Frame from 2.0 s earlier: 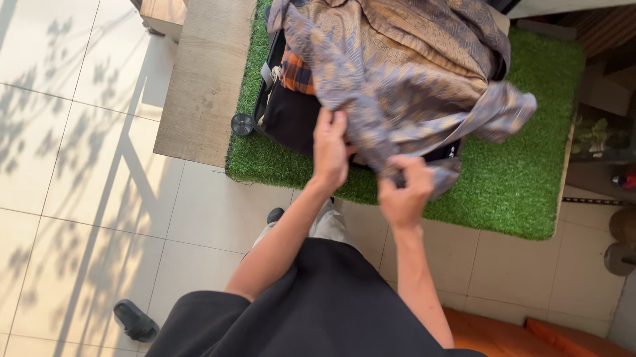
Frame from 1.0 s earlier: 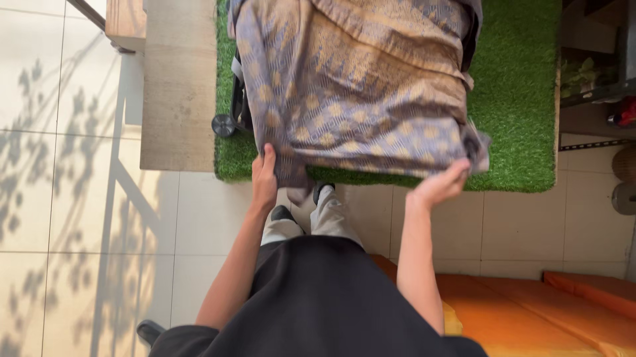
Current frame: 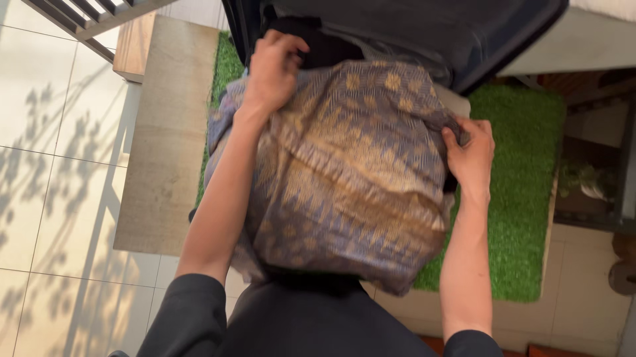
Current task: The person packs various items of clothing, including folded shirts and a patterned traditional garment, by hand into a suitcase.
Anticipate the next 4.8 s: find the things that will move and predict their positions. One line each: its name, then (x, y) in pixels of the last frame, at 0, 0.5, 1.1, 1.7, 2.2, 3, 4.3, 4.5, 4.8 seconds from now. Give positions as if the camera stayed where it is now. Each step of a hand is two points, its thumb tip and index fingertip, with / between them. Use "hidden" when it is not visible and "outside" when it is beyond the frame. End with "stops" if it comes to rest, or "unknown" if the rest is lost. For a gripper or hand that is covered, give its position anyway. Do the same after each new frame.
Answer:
purple and gold patterned batik shirt: (343, 174) (351, 143) (348, 172) (347, 154) (341, 164) (336, 164) (336, 161) (335, 158) (333, 153)
left hand: (296, 60)/(303, 50) (296, 37)/(306, 47) (354, 137)/(338, 105) (248, 11)/(241, 10) (218, 56)/(250, 54) (207, 80)/(203, 86) (247, 63)/(255, 79) (256, 78)/(255, 90) (220, 60)/(215, 72)
right hand: (450, 128)/(459, 114) (497, 60)/(494, 55) (408, 113)/(428, 87) (454, 98)/(466, 95) (456, 102)/(485, 91) (478, 140)/(501, 129) (314, 45)/(327, 29) (312, 34)/(329, 9) (326, 32)/(325, 26)

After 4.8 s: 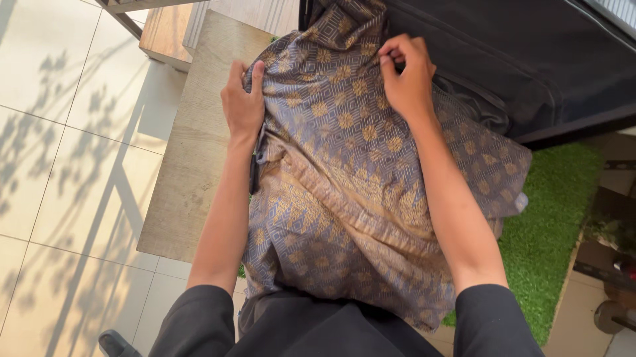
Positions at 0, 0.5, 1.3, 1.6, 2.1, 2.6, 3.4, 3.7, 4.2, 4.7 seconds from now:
purple and gold patterned batik shirt: (363, 183) (356, 179) (364, 203) (367, 228) (366, 214) (363, 209) (359, 214) (360, 215) (369, 228) (368, 224)
left hand: (261, 68)/(251, 78) (245, 185)/(246, 201) (200, 236)/(193, 231) (238, 281)/(226, 276) (317, 301)/(316, 279) (305, 306)/(311, 292) (224, 285)/(239, 265) (214, 287)/(226, 267) (196, 318)/(211, 289) (186, 299)/(203, 284)
right hand: (383, 60)/(384, 54) (382, 213)/(379, 203) (390, 314)/(394, 310) (391, 341)/(409, 334) (332, 314)/(332, 293) (374, 311)/(367, 295) (444, 332)/(430, 309) (446, 329)/(435, 314) (462, 336)/(455, 313) (481, 326)/(474, 304)

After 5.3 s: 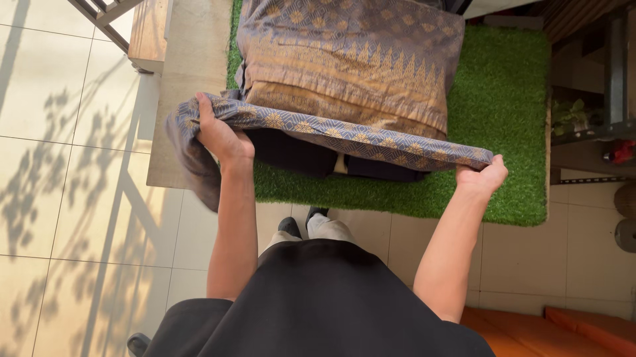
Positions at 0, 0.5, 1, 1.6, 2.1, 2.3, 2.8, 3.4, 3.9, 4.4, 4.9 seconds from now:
purple and gold patterned batik shirt: (343, 87) (346, 74) (341, 62) (341, 66) (344, 68) (360, 61) (359, 58) (331, 64) (323, 60) (316, 59) (308, 59)
left hand: (196, 95)/(204, 89) (204, 46)/(212, 40) (221, 23)/(231, 24) (271, 63)/(264, 75) (317, 96)/(288, 70) (348, 99)/(340, 70) (368, 98)/(356, 63) (365, 87)/(347, 53) (352, 87)/(342, 52) (259, 86)/(248, 65) (229, 124)/(229, 130)
right hand: (501, 160)/(488, 149) (506, 124)/(493, 114) (495, 95)/(478, 91) (451, 72)/(450, 74) (385, 84)/(388, 72) (360, 91)/(365, 69) (385, 91)/(401, 61) (427, 81)/(434, 79) (359, 71)/(379, 43) (365, 76)/(382, 51) (354, 69)/(375, 43)

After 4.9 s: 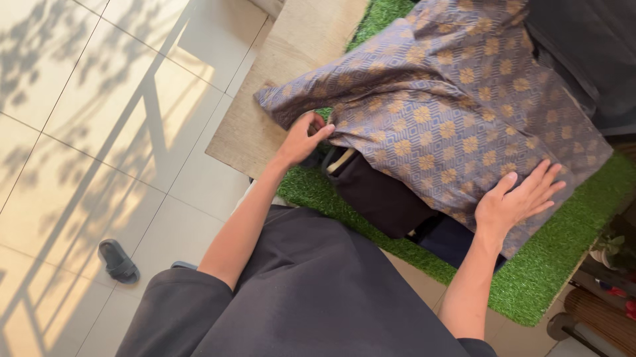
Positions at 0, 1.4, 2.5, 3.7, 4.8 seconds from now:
purple and gold patterned batik shirt: (457, 114) (455, 104) (462, 110) (468, 120) (497, 146)
left hand: (332, 128)/(322, 126) (338, 102)/(334, 108) (342, 73)/(324, 40) (409, 167)/(436, 175) (444, 149)/(475, 146)
right hand: (510, 170)/(546, 158) (367, 130)/(365, 112) (476, 144)/(496, 123) (411, 108)/(421, 74) (529, 226)/(533, 220)

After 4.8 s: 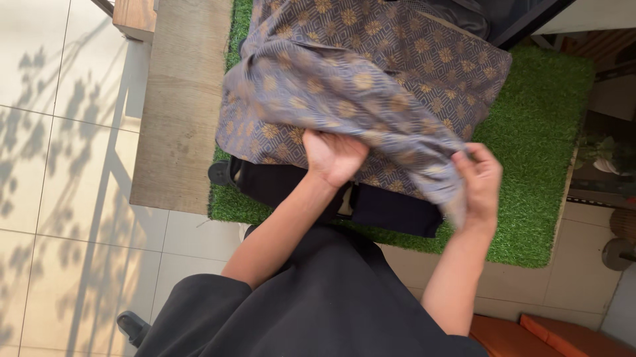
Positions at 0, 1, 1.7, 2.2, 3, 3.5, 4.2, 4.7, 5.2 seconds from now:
purple and gold patterned batik shirt: (368, 84) (348, 96) (346, 94) (365, 96) (364, 93) (364, 93) (354, 90) (363, 95) (357, 94)
left hand: (317, 108)/(353, 94) (273, 144)/(304, 131) (255, 138)/(288, 126) (327, 144)/(363, 147) (379, 198)/(394, 215) (413, 175)/(425, 161) (394, 151)/(417, 125) (385, 158)/(407, 130) (307, 115)/(310, 82)
right hand: (452, 156)/(455, 148) (277, 158)/(279, 123) (373, 158)/(389, 132) (351, 204)/(358, 189) (430, 205)/(456, 196) (422, 177)/(445, 153) (432, 152)/(441, 135) (450, 160)/(450, 144) (456, 163)/(444, 155)

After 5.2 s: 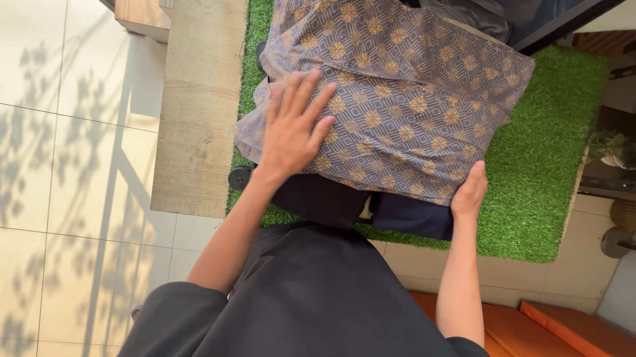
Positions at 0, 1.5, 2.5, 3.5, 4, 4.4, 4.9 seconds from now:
purple and gold patterned batik shirt: (383, 97) (349, 78) (357, 87) (361, 103) (356, 105) (357, 110) (351, 120)
left hand: (334, 121)/(337, 87) (303, 115)/(304, 81) (298, 75)/(298, 65) (342, 10)/outside (310, 11)/outside (300, 56)/(281, 46) (325, 85)/(305, 83)
right hand: (483, 164)/(467, 154) (330, 60)/(334, 68) (370, 39)/(380, 51) (430, 57)/(438, 45) (447, 60)/(460, 55) (449, 98)/(459, 100) (417, 140)/(433, 119)

